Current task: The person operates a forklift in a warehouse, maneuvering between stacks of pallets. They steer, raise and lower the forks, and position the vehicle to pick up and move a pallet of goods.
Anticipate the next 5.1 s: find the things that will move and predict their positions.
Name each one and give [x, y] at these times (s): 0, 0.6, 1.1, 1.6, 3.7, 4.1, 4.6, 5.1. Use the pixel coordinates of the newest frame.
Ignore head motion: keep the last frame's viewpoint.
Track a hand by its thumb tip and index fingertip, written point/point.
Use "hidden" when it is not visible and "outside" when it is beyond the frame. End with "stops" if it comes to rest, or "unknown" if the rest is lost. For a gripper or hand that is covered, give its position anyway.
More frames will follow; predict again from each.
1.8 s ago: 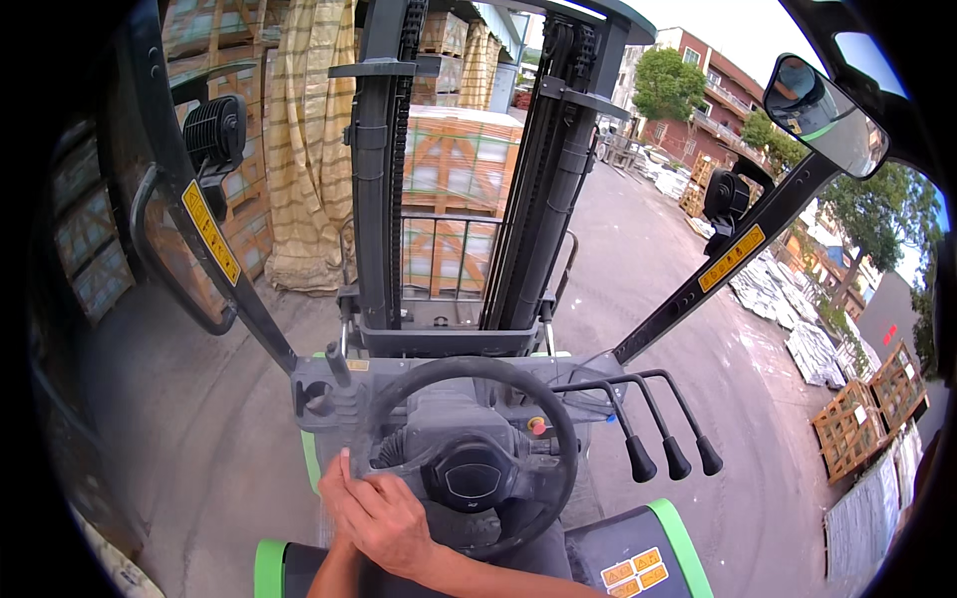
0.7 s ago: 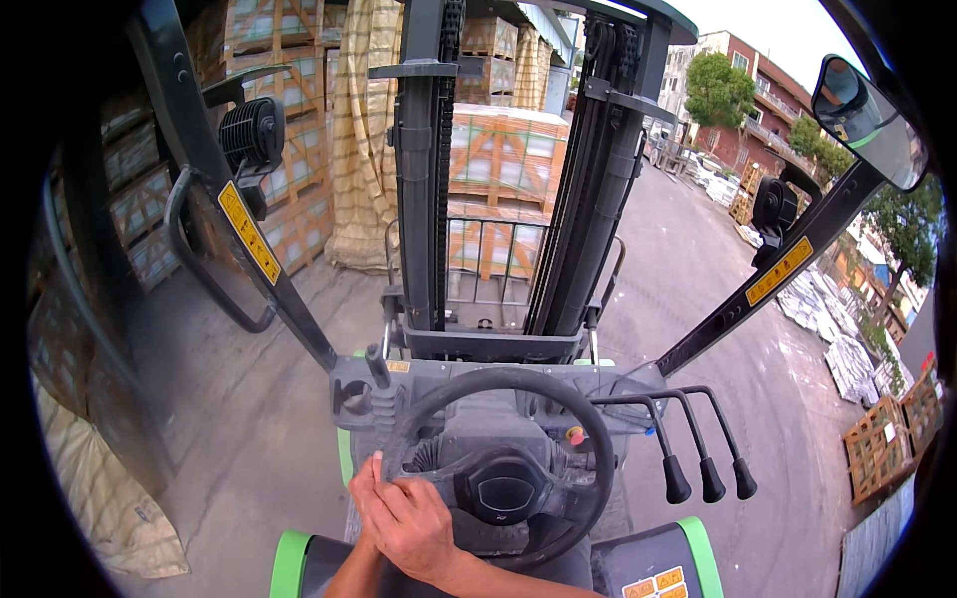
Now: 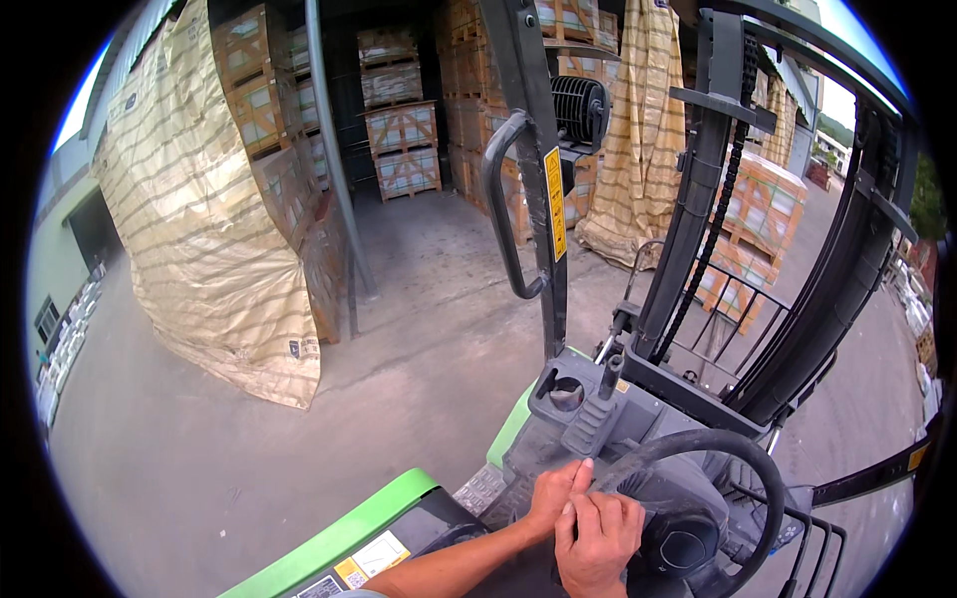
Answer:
black steering wheel with knob: [677, 531] [689, 541] [705, 546] [698, 548] hidden [726, 542] [711, 535] [714, 540]
black hydraulic lift lever: [791, 580] [791, 580] [791, 580] [818, 583] hidden hidden hidden hidden
green and black forklift: [680, 422] [697, 426] [722, 429] [725, 430] hidden [745, 434] [769, 441] [774, 444]
left hand: [590, 463]/[576, 481] [592, 477]/[583, 493] [604, 482]/[592, 506] [602, 479]/[587, 506] outside outside outside outside
right hand: [570, 508]/[579, 496] [697, 451]/[705, 444] [801, 544]/[808, 535] outside/[815, 588] unknown

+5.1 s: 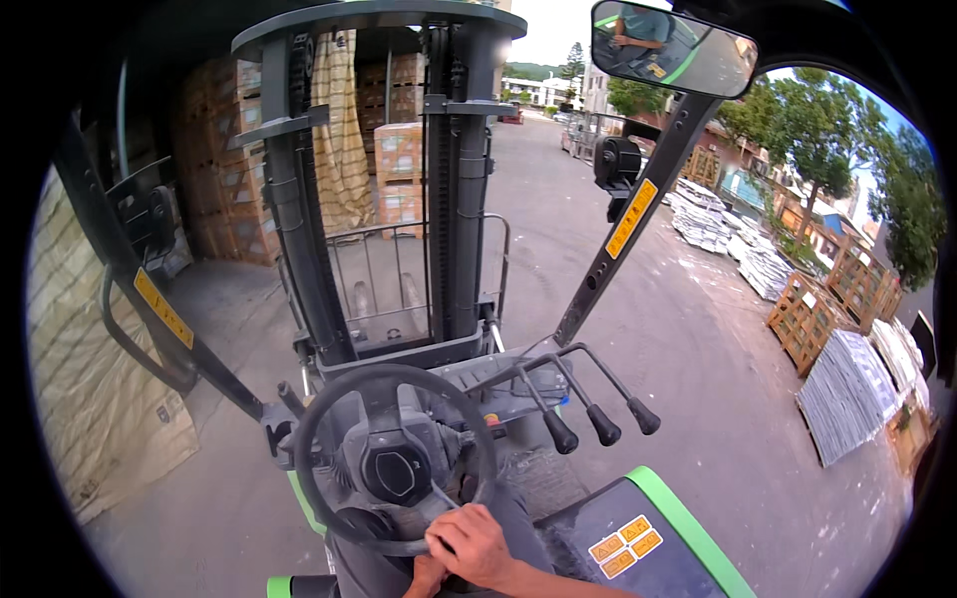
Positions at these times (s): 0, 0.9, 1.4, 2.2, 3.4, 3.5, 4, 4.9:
black steering wheel with knob: [395, 463] [469, 445] [525, 418] [546, 399] [565, 387] [564, 387] [550, 381] [547, 365]
green and black forklift: [407, 374] [463, 366] [486, 362] [495, 358] [502, 348] [500, 349] stops
left hand: [446, 542]/[452, 554] [534, 498]/[535, 505] [574, 461]/[577, 467] [574, 445]/[579, 445] [578, 429]/[586, 431] [577, 428]/[586, 430] [572, 423]/[575, 422] [562, 413]/[566, 414]
right hand: [428, 532]/[431, 527] [443, 486]/[449, 479] [556, 470]/[559, 464] [624, 380]/[627, 374] [590, 334]/[594, 330] [591, 327]/[595, 324] [617, 347]/[617, 345] [595, 402]/[600, 396]

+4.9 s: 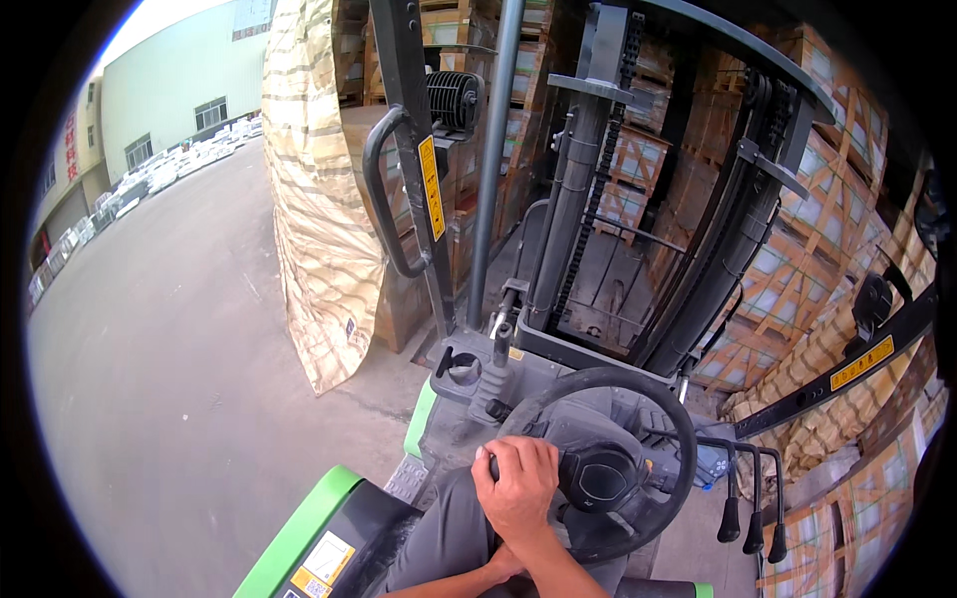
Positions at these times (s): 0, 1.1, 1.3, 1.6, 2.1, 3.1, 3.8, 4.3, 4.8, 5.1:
black steering wheel with knob: [595, 468] [693, 405] [709, 408] [686, 413] [642, 423] [630, 374] [644, 315] stops
black hydraulic lift lever: [731, 505] [731, 505] [731, 505] [731, 505] [731, 505] [731, 505] [747, 336] [742, 325] [733, 356] [733, 356]
green and black forklift: [576, 381] [626, 341] [640, 343] [613, 358] [606, 359] [611, 331] [623, 302] stops
left hand: [543, 545]/[544, 554] [629, 476]/[630, 488] [649, 468]/[650, 479] [616, 485]/[619, 490] [547, 365]/[557, 372] [571, 296]/[560, 317] [589, 269]/[583, 288] [579, 273]/[576, 290] stops
right hand: [484, 450]/[492, 449] [640, 374]/[645, 373] [660, 376]/[665, 377] [625, 390]/[633, 384] [591, 394]/[602, 387] [586, 328]/[598, 313] [747, 346]/[753, 339] [741, 333]/[747, 330] [731, 362]/[738, 359] [732, 363]/[739, 357]

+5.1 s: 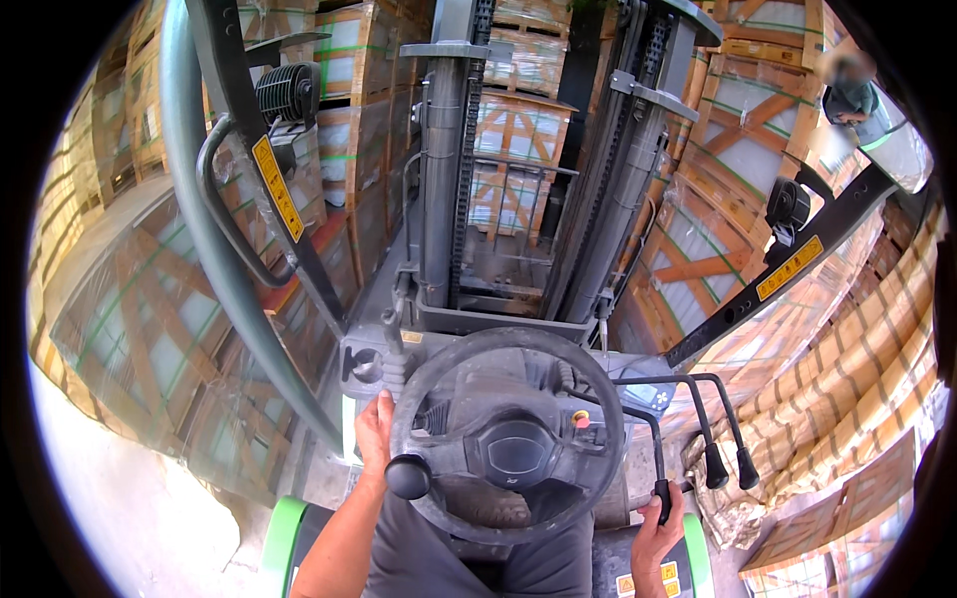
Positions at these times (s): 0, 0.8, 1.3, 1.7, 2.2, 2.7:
black hydraulic lift lever: [661, 487] [661, 488] [663, 488] [661, 487] [674, 461] [682, 437]
left hand: [383, 391]/[391, 412] [380, 391]/[392, 412] [378, 392]/[389, 414] [376, 392]/[386, 416] [367, 385]/[372, 401] [356, 384]/[364, 389]
right hand: [658, 500]/[670, 483] [657, 500]/[671, 484] [659, 501]/[673, 485] [655, 500]/[668, 485] [668, 477]/[687, 457] [689, 487]/[721, 464]

